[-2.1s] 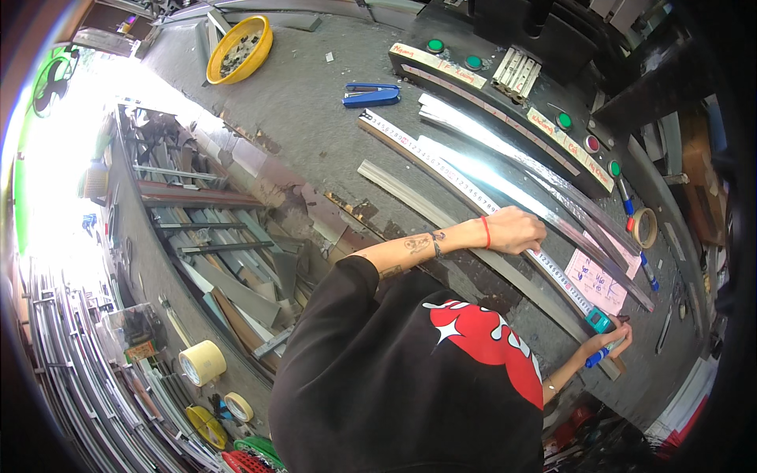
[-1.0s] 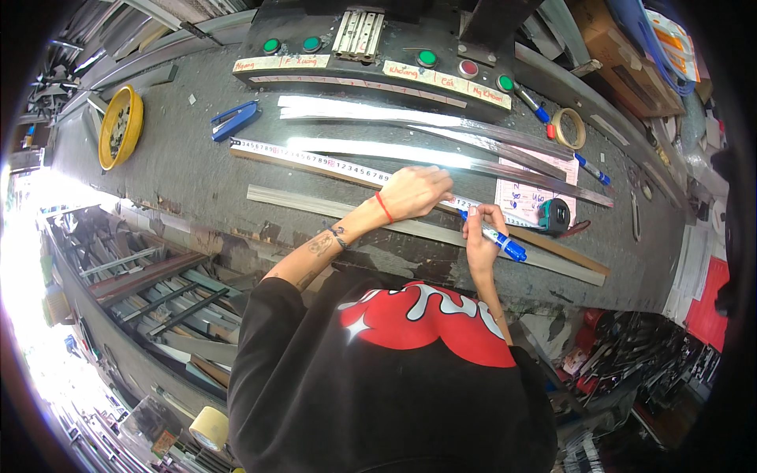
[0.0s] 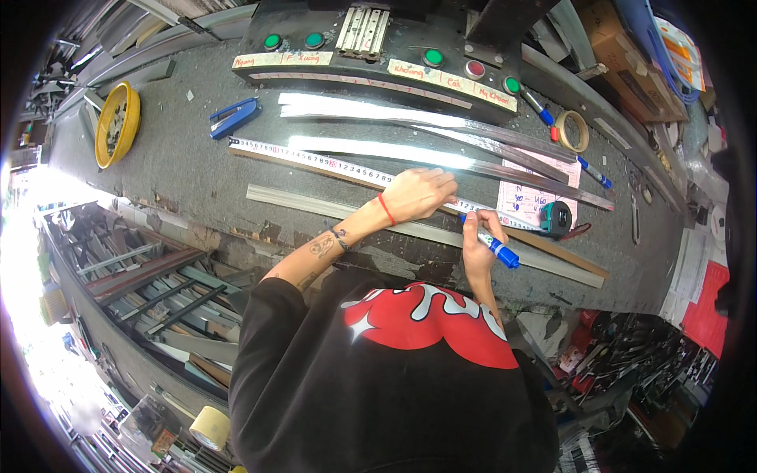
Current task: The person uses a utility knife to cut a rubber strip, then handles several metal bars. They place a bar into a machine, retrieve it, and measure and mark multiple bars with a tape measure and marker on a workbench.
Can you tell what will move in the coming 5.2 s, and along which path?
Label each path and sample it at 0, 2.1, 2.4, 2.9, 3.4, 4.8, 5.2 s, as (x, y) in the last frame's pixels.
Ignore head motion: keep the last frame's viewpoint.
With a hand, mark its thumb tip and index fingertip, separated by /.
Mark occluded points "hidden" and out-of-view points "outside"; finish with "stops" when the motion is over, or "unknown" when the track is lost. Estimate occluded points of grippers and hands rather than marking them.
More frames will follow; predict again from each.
teal tape measure: (555, 218) (577, 242) (629, 249) (627, 234) (595, 198) (582, 172) (579, 175)
blue marker: (492, 242) (581, 266) (621, 286) (626, 269) (604, 225) (592, 197) (591, 200)
shiny metal bar with dark teal side: (459, 162) (459, 162) (453, 157) (430, 137) (421, 144) (438, 157) (438, 157)
blue stapler: (234, 118) (234, 118) (234, 118) (234, 118) (234, 118) (223, 108) (214, 114)
left hand: (452, 202)/(443, 193) (471, 195)/(463, 185) (472, 194)/(473, 178) (415, 147)/(415, 133) (428, 187)/(429, 178) (218, 124)/(212, 95) (248, 95)/(246, 84)
right hand: (469, 213)/(472, 219) (567, 240)/(597, 245) (618, 257)/(643, 269) (621, 245)/(642, 250) (589, 207)/(613, 205) (573, 183)/(600, 172) (572, 185)/(599, 177)

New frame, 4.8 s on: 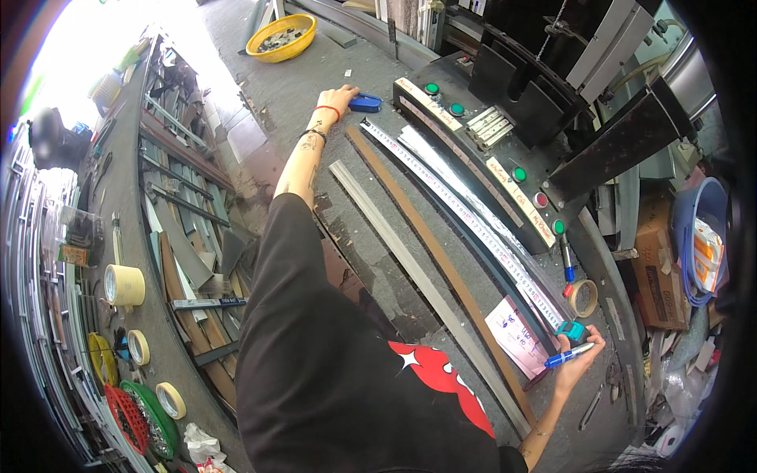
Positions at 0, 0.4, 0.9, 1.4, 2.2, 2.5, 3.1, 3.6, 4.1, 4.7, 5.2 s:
teal tape measure: (572, 332) (569, 335) (561, 342) (560, 345) (556, 348) (556, 348) (554, 347) (563, 342) (566, 329) stops
blue marker: (569, 355) (566, 358) (555, 364) (552, 370) (549, 370) (546, 373) (556, 377) (518, 321) stops
left hand: (346, 110)/(361, 88) (388, 108)/(392, 100) (473, 233)/(475, 223) (494, 261)/(494, 254) (498, 265)/(498, 257) (496, 269)/(494, 258) stops
right hand: (560, 335)/(587, 338) (559, 338)/(584, 343) (549, 346)/(574, 350) (551, 351)/(574, 354) (546, 354)/(569, 355) (548, 357)/(569, 358) (567, 337)/(570, 336) (510, 283)/(513, 291) (507, 287)/(507, 294) stops

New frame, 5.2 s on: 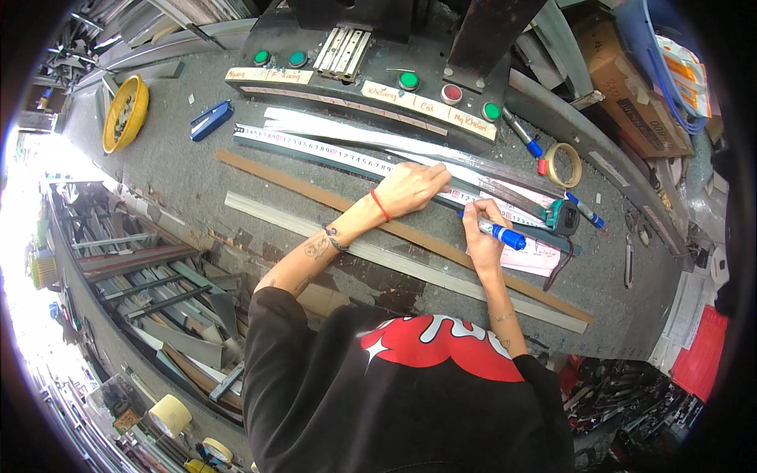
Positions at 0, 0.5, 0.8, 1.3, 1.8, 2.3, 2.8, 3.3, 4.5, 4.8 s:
teal tape measure: (562, 216) (559, 219) (560, 227) (568, 242) (618, 257) (617, 257) (600, 261) (586, 248) (578, 239) (579, 239)
blue marker: (497, 232) (569, 235) (570, 240) (573, 269) (618, 290) (616, 289) (604, 292) (595, 273) (582, 256) (580, 258)
shiny metal bar with dark teal side: (414, 186) (414, 186) (414, 186) (415, 191) (414, 188) (414, 188) (414, 188) (410, 191) (410, 200) (410, 200)
shiny metal bar: (414, 156) (414, 156) (414, 156) (414, 156) (414, 156) (418, 157) (421, 165) (423, 179) stops
left hand: (444, 189)/(437, 182) (445, 185)/(448, 173) (462, 174)/(462, 172) (442, 203)/(451, 195) (448, 163)/(449, 146) (445, 175)/(447, 162) (434, 182)/(448, 165) (407, 201)/(423, 187) (422, 169)/(418, 162) (423, 168)/(416, 163)
right hand: (468, 205)/(473, 210) (558, 224)/(574, 209) (552, 237)/(576, 220) (559, 249)/(589, 251) (612, 262)/(633, 276) (611, 261)/(631, 275) (590, 268)/(618, 271) (577, 259)/(605, 251) (572, 246)/(594, 238) (573, 247)/(594, 239)

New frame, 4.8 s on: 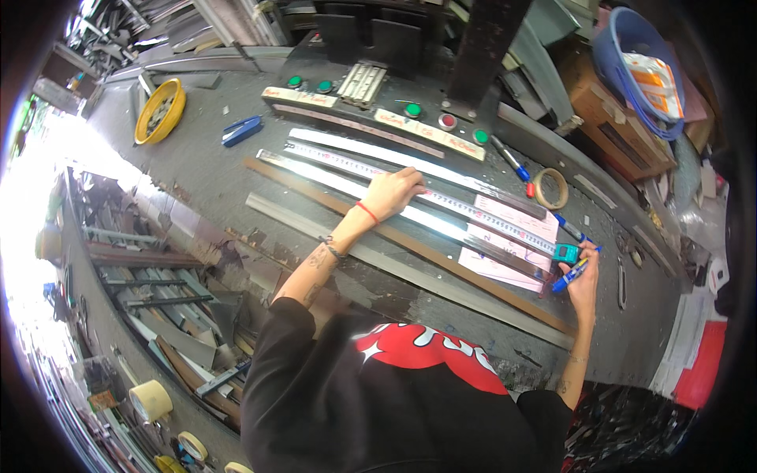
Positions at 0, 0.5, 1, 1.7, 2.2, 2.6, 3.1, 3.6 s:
blue marker: (570, 276) (567, 280) (559, 286) (535, 262) (514, 250) stops
right hand: (563, 267)/(582, 256) (560, 272)/(578, 260) (556, 274)/(572, 269) (526, 231)/(529, 219) (492, 225)/(497, 231) stops

